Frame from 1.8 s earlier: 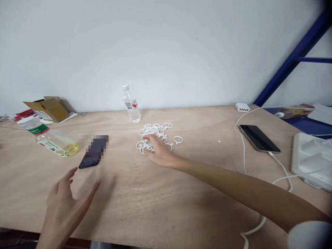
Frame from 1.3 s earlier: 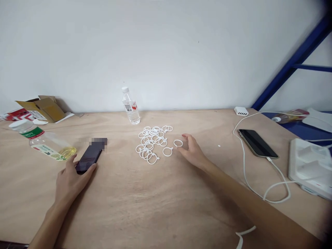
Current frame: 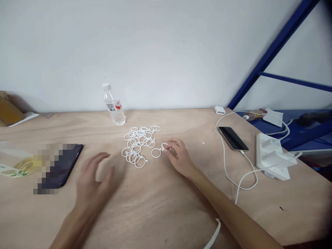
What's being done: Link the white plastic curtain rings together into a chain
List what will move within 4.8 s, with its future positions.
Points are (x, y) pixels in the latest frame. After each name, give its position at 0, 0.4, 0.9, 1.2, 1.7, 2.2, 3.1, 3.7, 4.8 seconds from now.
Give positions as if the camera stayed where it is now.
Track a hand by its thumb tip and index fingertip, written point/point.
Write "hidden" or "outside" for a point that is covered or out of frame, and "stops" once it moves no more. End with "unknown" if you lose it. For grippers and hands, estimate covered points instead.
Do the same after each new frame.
white plastic curtain ring: (165, 147) (155, 165) (151, 168) (150, 168) (153, 180) (150, 184) stops
white plastic curtain ring: (140, 162) (140, 162) (140, 162) (140, 162) (141, 162) (157, 170) (152, 167) (155, 194) (155, 194)
white plastic curtain ring: (156, 153) (156, 153) (156, 153) (156, 153) (156, 153) (156, 153) (156, 153) (157, 159) (149, 167)
left hand: (113, 164)/(109, 156) (151, 164)/(155, 163) (150, 165)/(150, 177) (148, 164)/(150, 171) (143, 165)/(143, 165) (152, 164)/(154, 168) (149, 165)/(149, 170) (149, 167)/(155, 165) (151, 161)/(152, 173)
right hand: (165, 150)/(165, 151) (154, 161)/(157, 169) (152, 165)/(160, 179) (152, 169)/(157, 182) (150, 186)/(153, 187) (154, 167)/(156, 172) (153, 164)/(154, 178) (159, 164)/(155, 166) (151, 167)/(155, 178)

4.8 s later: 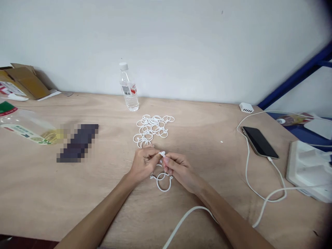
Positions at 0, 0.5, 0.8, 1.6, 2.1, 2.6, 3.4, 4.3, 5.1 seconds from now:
white plastic curtain ring: (162, 157) (163, 155) (160, 167) (160, 173) (160, 173) (160, 173) hidden hidden hidden
white plastic curtain ring: hidden hidden (147, 145) (158, 149) (165, 158) (162, 156) (161, 169) hidden hidden
white plastic curtain ring: hidden hidden hidden hidden (142, 144) (142, 144) (141, 144) (159, 157) (161, 168)
left hand: (164, 151)/(164, 163) (162, 152)/(164, 158) (147, 145)/(150, 141) (153, 145)/(153, 146) (163, 155)/(161, 162) (161, 153)/(158, 160) (139, 144)/(134, 150) (160, 151)/(156, 162) (138, 138)/(138, 139)
right hand: (165, 157)/(167, 168) (168, 157)/(166, 166) (161, 173)/(159, 176) (167, 154)/(164, 156) (165, 158)/(168, 169) (164, 163)/(166, 175) (162, 165)/(163, 171) (161, 168)/(166, 183) (165, 166)/(171, 179)

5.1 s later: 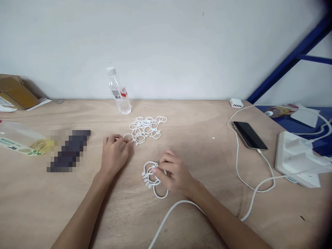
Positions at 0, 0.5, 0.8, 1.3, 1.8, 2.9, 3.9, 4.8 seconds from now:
white plastic curtain ring: (128, 139) (156, 155) (157, 157) (153, 157) (153, 157) (150, 156) (149, 167) hidden
white plastic curtain ring: hidden hidden hidden hidden hidden (137, 139) (139, 140) (154, 159)
left hand: (130, 142)/(130, 142) (153, 153)/(154, 157) (155, 159)/(155, 160) (152, 156)/(155, 162) (151, 155)/(156, 157) (154, 153)/(154, 165) (139, 145)/(142, 142) (153, 155)/(153, 160)
right hand: (155, 167)/(162, 179) (160, 155)/(159, 156) (161, 153)/(163, 163) (157, 157)/(162, 170) (157, 157)/(161, 170) (154, 160)/(161, 173) (151, 172)/(151, 177) (156, 157)/(156, 167)

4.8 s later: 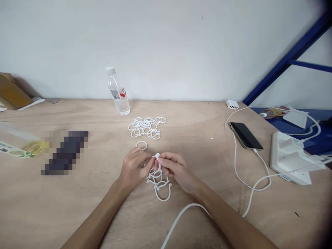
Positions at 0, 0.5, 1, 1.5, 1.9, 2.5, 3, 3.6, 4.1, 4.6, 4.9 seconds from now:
white plastic curtain ring: (156, 160) (151, 155) (152, 167) hidden hidden hidden hidden hidden hidden hidden hidden
white plastic curtain ring: (142, 145) (142, 145) (142, 145) (146, 147) (160, 155) (158, 159) (154, 156) (161, 163) hidden hidden hidden
white plastic curtain ring: hidden hidden hidden hidden hidden hidden hidden (156, 135) (160, 137) (160, 155) (160, 159)
left hand: (154, 156)/(154, 161) (153, 153)/(147, 168) (135, 154)/(146, 146) (145, 151)/(146, 151) (157, 157)/(159, 159) (156, 159)/(158, 161) (152, 153)/(153, 159) (152, 142)/(156, 138) (158, 137)/(158, 140) (159, 152)/(158, 156) (158, 156)/(151, 169)
right hand: (158, 158)/(157, 168) (155, 163)/(161, 176) (155, 167)/(156, 174) (160, 157)/(158, 157) (161, 154)/(163, 154) (157, 157)/(163, 171) (156, 160)/(160, 174) (158, 160)/(157, 165) (173, 144)/(168, 143) (165, 154)/(164, 160) (162, 154)/(165, 167)

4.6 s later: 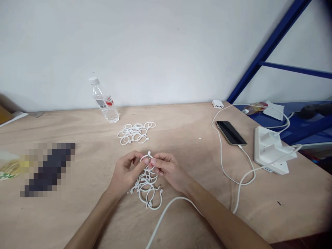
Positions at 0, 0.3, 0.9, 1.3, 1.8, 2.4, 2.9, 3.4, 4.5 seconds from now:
white plastic curtain ring: (147, 160) (147, 165) (145, 161) (145, 170) hidden hidden hidden hidden hidden
white plastic curtain ring: hidden hidden (140, 140) (142, 139) (145, 148) (150, 163) (141, 158) (144, 174) hidden
white plastic curtain ring: hidden hidden hidden hidden hidden hidden hidden (137, 138) (147, 162)
left hand: (146, 158)/(145, 162) (145, 162)/(140, 176) (144, 159)/(144, 164) (136, 151)/(144, 143) (141, 145)/(142, 147) (147, 161)/(149, 164) (141, 154)/(142, 163) (134, 153)/(141, 145) (144, 160)/(144, 166)
right hand: (151, 159)/(151, 166) (147, 160)/(152, 173) (146, 163)/(148, 174) (141, 180)/(142, 181) (150, 162)/(148, 164) (150, 157)/(151, 169) (146, 165)/(148, 177) (143, 178)/(142, 180) (148, 160)/(152, 171)

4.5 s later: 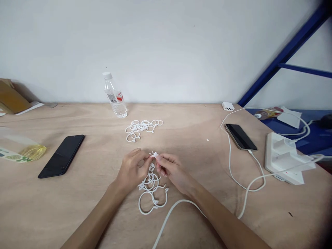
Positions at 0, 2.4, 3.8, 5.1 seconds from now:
white plastic curtain ring: hidden (133, 136) (151, 155) (149, 158)
left hand: (152, 156)/(151, 162) (163, 221)/(178, 219) (149, 155)/(149, 158) (135, 148)/(140, 138)
right hand: (156, 156)/(159, 168) (166, 149)/(164, 148) (153, 154)/(157, 161) (152, 162)/(149, 165)

